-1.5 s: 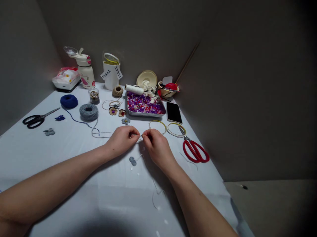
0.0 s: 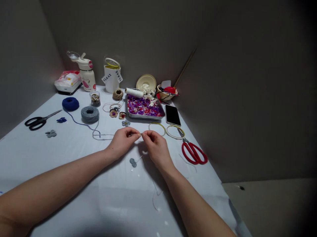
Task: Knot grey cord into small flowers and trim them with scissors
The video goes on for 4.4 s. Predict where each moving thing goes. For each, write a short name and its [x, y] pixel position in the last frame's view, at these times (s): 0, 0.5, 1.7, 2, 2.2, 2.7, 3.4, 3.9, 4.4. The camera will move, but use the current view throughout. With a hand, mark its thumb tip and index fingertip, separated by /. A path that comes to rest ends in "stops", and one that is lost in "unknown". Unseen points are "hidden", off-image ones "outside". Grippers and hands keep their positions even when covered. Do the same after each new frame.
right hand: [143, 133]/[142, 136] [144, 136]/[143, 139] [142, 133]/[141, 135] [143, 133]/[142, 137] [144, 133]/[143, 137] [144, 135]/[144, 139] [145, 140]/[144, 143] [145, 136]/[143, 139] [142, 133]/[141, 135]

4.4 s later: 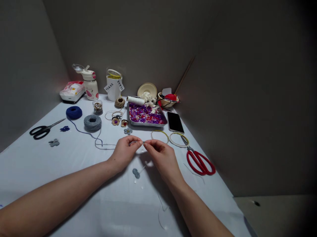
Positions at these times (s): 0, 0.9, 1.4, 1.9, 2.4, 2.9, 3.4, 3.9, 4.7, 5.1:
grey cord with small knotted piece: [144, 142] [145, 146] [145, 153] [143, 141] [144, 143] [146, 145] [144, 151] [143, 142] [144, 143] [144, 147]
left hand: [142, 141]/[142, 143] [142, 146]/[144, 149] [142, 150]/[145, 154] [142, 140]/[141, 143] [142, 142]/[143, 145] [144, 146]/[145, 147] [142, 149]/[146, 153] [141, 141]/[141, 143] [143, 145]/[143, 146] [142, 147]/[144, 149]
right hand: [144, 142]/[143, 144] [146, 146]/[146, 149] [147, 153]/[146, 155] [148, 141]/[145, 143] [144, 143]/[144, 145] [147, 143]/[147, 147] [147, 150]/[145, 154] [147, 143]/[145, 144] [146, 143]/[145, 146] [147, 147]/[146, 151]

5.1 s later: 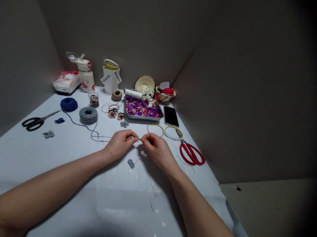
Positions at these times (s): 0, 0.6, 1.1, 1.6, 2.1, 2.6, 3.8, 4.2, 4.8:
grey cord with small knotted piece: [140, 139] [140, 145] [138, 135] [141, 136] [141, 139] [141, 147] [140, 135] [140, 138] [141, 147]
left hand: [137, 138]/[140, 141] [138, 142]/[140, 145] [138, 133]/[137, 135] [138, 137]/[139, 138] [138, 138]/[140, 140] [138, 145]/[142, 148] [138, 136]/[139, 138] [138, 137]/[140, 140] [137, 145]/[141, 148]
right hand: [143, 139]/[142, 142] [143, 144]/[143, 148] [140, 136]/[139, 136] [142, 135]/[142, 138] [142, 138]/[142, 142] [145, 147]/[143, 150] [141, 135]/[141, 139] [142, 138]/[142, 142] [145, 147]/[143, 150]

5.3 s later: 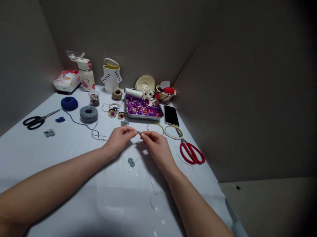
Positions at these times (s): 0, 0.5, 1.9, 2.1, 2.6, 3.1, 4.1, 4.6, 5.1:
grey cord with small knotted piece: [139, 133] [138, 134] [139, 135] [138, 134] [140, 135] [141, 134] [140, 145] [139, 134] [139, 133]
left hand: [137, 132]/[137, 134] [137, 134]/[138, 135] [138, 135]/[139, 137] [137, 133]/[137, 134] [138, 135]/[139, 136] [140, 136]/[140, 138] [136, 143]/[139, 146] [138, 135]/[138, 136] [139, 133]/[138, 134]
right hand: [141, 133]/[139, 134] [139, 134]/[139, 135] [145, 135]/[141, 136] [140, 135]/[138, 136] [141, 134]/[140, 137] [142, 132]/[141, 137] [143, 144]/[142, 147] [145, 134]/[141, 136] [140, 134]/[139, 134]

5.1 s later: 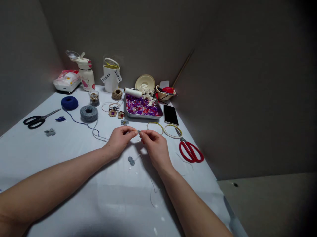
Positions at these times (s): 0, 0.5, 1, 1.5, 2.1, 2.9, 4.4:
grey cord with small knotted piece: [139, 132] [141, 133] [140, 137] [139, 144] [138, 131] [142, 133] [139, 135]
left hand: [139, 132]/[138, 133] [140, 134]/[140, 137] [137, 136]/[138, 138] [136, 143]/[139, 146] [138, 131]/[138, 132] [140, 136]/[140, 138] [138, 136]/[138, 138]
right hand: [140, 132]/[139, 133] [143, 132]/[142, 136] [142, 135]/[142, 139] [143, 143]/[143, 147] [143, 132]/[141, 134] stops

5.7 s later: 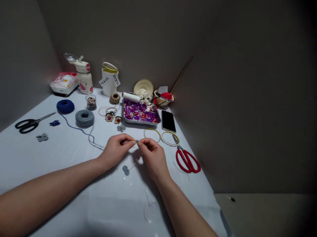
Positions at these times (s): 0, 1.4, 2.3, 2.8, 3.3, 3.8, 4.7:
grey cord with small knotted piece: [137, 142] [137, 143] [135, 152] [134, 141] [135, 143] [136, 145] [134, 143]
left hand: [135, 142]/[135, 144] [134, 145]/[135, 146] [130, 151]/[134, 153] [132, 142]/[133, 144] stops
right hand: [138, 142]/[139, 144] [137, 142]/[137, 146] [138, 152]/[137, 155] [138, 141]/[135, 144] [134, 142]/[135, 145] [136, 144]/[137, 147] [137, 144]/[135, 146]

